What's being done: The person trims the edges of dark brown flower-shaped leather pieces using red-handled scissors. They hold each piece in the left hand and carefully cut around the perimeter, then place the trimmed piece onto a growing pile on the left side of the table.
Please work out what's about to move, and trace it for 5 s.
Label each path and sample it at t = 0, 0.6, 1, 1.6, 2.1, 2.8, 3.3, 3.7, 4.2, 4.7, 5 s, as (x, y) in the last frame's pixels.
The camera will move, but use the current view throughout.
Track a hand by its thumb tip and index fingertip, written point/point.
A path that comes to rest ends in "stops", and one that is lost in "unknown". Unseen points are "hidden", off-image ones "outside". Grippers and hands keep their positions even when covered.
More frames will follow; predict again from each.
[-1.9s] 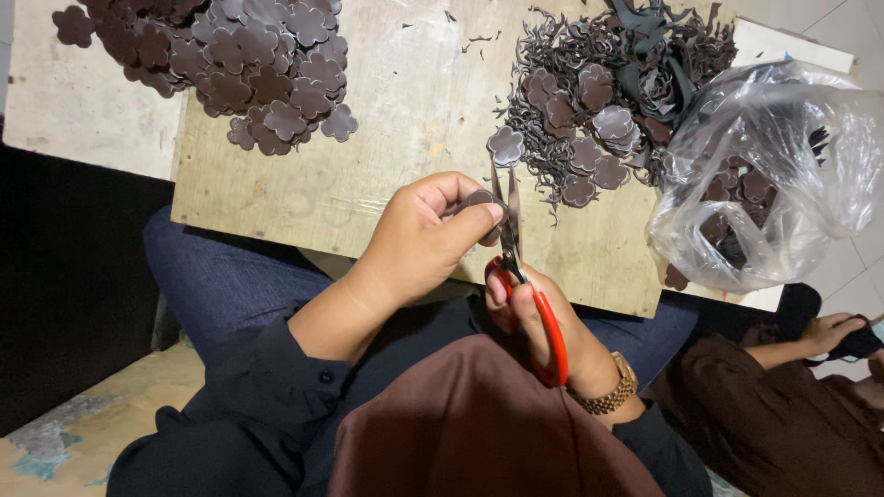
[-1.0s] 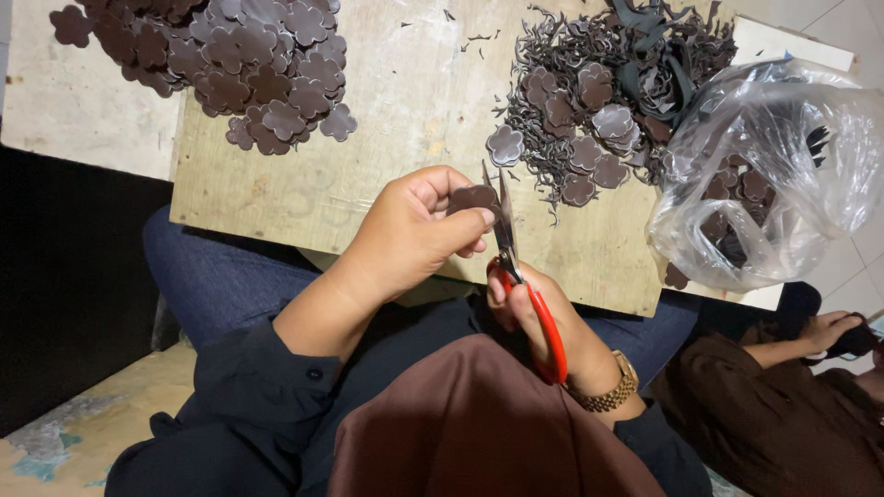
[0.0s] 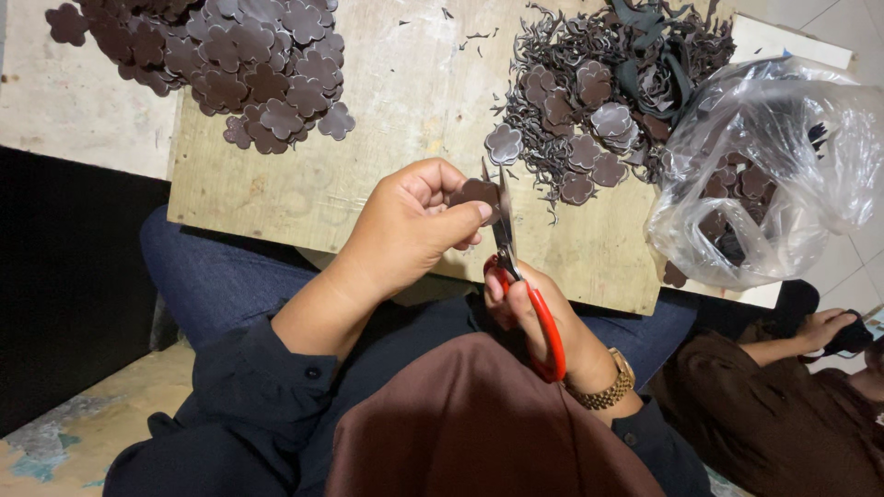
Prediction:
red-handled scissors: (508, 266) (510, 263) (526, 272) (503, 275) (497, 273) (512, 277) stops
brown leather flower piece: (475, 199) (479, 190) (495, 200) (472, 194) (469, 190) (499, 200) (502, 198) (502, 196) (507, 212) (501, 215) (499, 218)
left hand: (484, 211)/(477, 206) (494, 207)/(481, 180) (505, 211)/(489, 179) (473, 211)/(471, 214) (461, 203)/(466, 206) (495, 215)/(488, 226) (499, 214)/(489, 226) (497, 213)/(494, 222) (503, 226)/(499, 226) stops
right hand: (516, 284)/(494, 302) (521, 286)/(492, 296) (536, 287)/(511, 307) (495, 287)/(487, 293) (488, 290)/(487, 297) (518, 305)/(479, 294) (524, 293)/(491, 296) (522, 285)/(494, 293) (526, 299)/(478, 277) (527, 300)/(481, 288) (525, 299)/(479, 276)

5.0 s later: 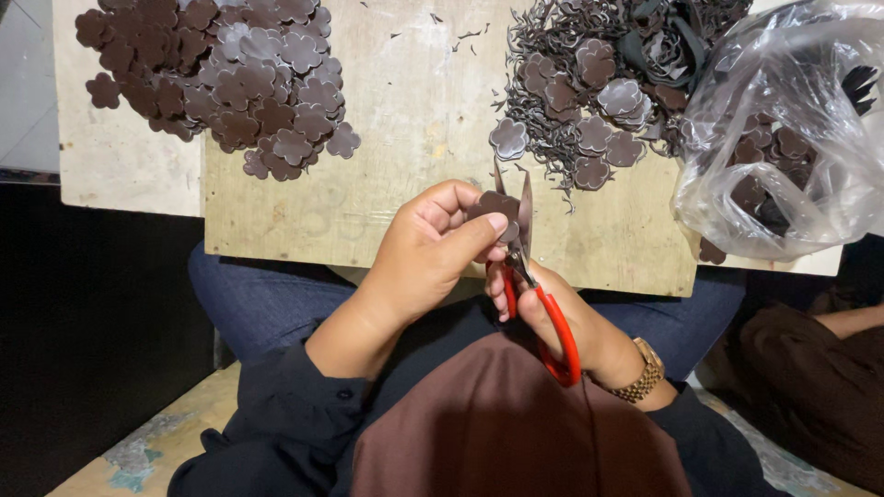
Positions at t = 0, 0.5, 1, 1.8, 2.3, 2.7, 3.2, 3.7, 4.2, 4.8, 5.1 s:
red-handled scissors: (524, 272) (523, 272) (522, 271) (530, 262) (528, 262) (528, 262) (523, 261) (523, 259) (518, 213) (510, 220) (537, 247)
brown leather flower piece: (496, 214) (495, 218) (496, 218) (500, 210) (489, 208) (488, 208) (474, 197) (472, 189) (444, 192) (461, 205) (475, 206)
left hand: (496, 218)/(497, 218) (495, 216)/(496, 218) (494, 214)/(496, 218) (497, 207)/(496, 210) (487, 204)/(490, 201) (485, 202)/(488, 202) (473, 193)/(474, 196) (470, 191)/(478, 193) (445, 192)/(449, 192) (462, 215)/(462, 202) (476, 218)/(475, 200)
right hand: (531, 299)/(487, 277) (532, 296)/(484, 276) (528, 293)/(486, 282) (527, 276)/(510, 291) (528, 277)/(510, 297) (528, 281)/(511, 299) (520, 279)/(511, 300) (502, 273)/(503, 276) (498, 242)/(545, 211) (507, 246)/(538, 217) (511, 264)/(528, 258)

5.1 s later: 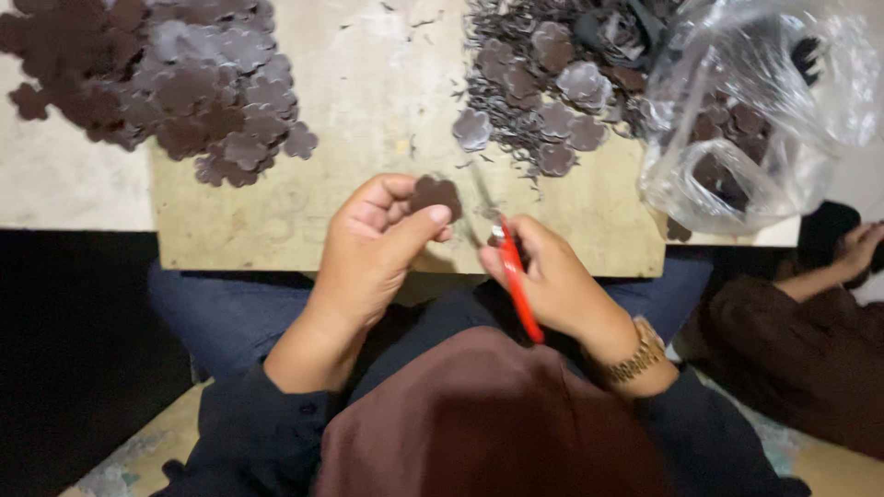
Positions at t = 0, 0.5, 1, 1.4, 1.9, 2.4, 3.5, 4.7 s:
red-handled scissors: (503, 237) (499, 267) stops
brown leather flower piece: (435, 200) (454, 198) (456, 199) (454, 199) (453, 199) (450, 200) (450, 202) (461, 210)
left hand: (437, 213)/(435, 194) (464, 210)/(453, 195) (464, 212)/(455, 197) (463, 214)/(450, 197) (461, 212)/(450, 194) (460, 212)/(449, 192) (456, 211)/(439, 188) (469, 221)/(457, 209)
right hand: (478, 256)/(495, 249) (500, 290)/(466, 268) (502, 284)/(466, 270) (504, 287)/(463, 279) (504, 281)/(471, 290) (502, 283)/(483, 297) (499, 290)/(484, 298) (506, 293)/(481, 298)

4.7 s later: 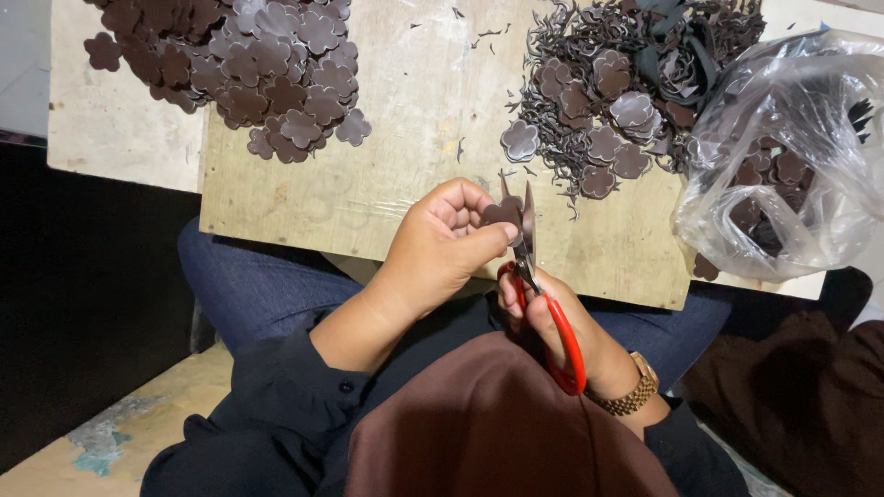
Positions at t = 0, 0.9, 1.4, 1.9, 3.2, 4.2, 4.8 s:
red-handled scissors: (529, 277) (532, 280) (532, 279) (534, 276) (531, 271) (607, 223) (611, 215)
brown leather flower piece: (503, 218) (513, 224) (518, 234) (510, 231) (511, 227) (489, 192) hidden
left hand: (509, 229)/(498, 216) (507, 225)/(505, 220) (512, 230)/(510, 230) (509, 230)/(504, 226) (514, 222)/(509, 220) (477, 200)/(479, 164) (400, 162)/(368, 114)
right hand: (539, 304)/(507, 306) (550, 306)/(493, 289) (549, 302)/(495, 274) (540, 292)/(511, 305) (530, 284)/(509, 300) (588, 226)/(571, 242) (587, 217)/(575, 236)

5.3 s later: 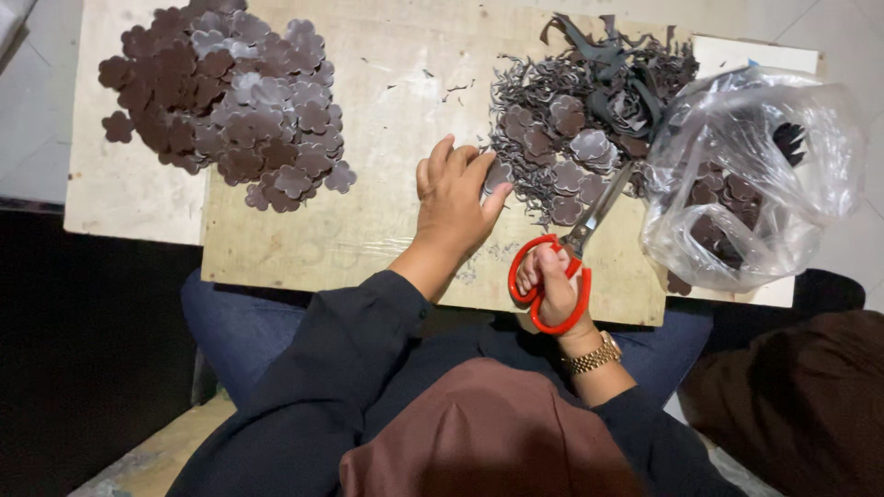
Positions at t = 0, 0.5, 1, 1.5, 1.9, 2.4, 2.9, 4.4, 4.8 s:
red-handled scissors: (570, 247) (567, 246) (563, 247) (568, 262) (535, 288) (524, 297) (539, 292) stops
brown leather flower piece with pale outline: (496, 177) (493, 189) (538, 218) (538, 211) (503, 201) (467, 207) (489, 232) (497, 222) (491, 222)
left hand: (508, 190)/(492, 156) (486, 190)/(484, 182) (511, 229)/(520, 197) (505, 219)/(515, 195) (499, 215)/(496, 174) (485, 215)/(473, 203) (512, 231)/(500, 230) (511, 225)/(497, 220) (507, 228)/(493, 221)
right hand: (545, 249)/(541, 272) (539, 251)/(531, 276) (540, 251)/(531, 274) (530, 271)/(543, 271) (505, 326)/(507, 283) (534, 340)/(494, 275) (553, 337)/(499, 284) (547, 326)/(505, 312) (545, 322)/(511, 318)

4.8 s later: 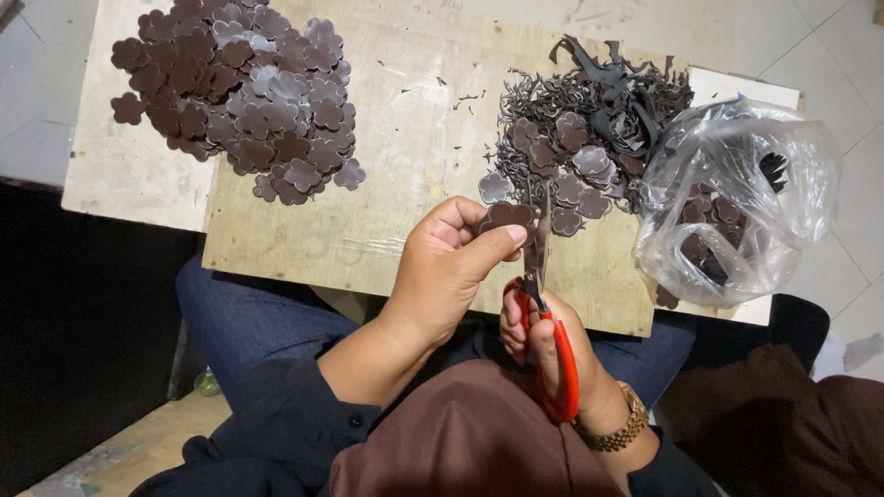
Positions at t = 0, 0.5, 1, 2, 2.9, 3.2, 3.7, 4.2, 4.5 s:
brown leather flower piece with pale outline: (507, 225) (502, 225) (497, 221) (495, 220) (505, 227) (504, 227) (506, 230) (507, 231) (511, 245)
left hand: (514, 233)/(501, 226) (506, 230)/(495, 223) (504, 235)/(494, 215) (500, 236)/(488, 216) (506, 240)/(496, 223) (505, 238)/(496, 221) (507, 241)/(501, 224) (508, 241)/(497, 226) (513, 256)/(508, 252)

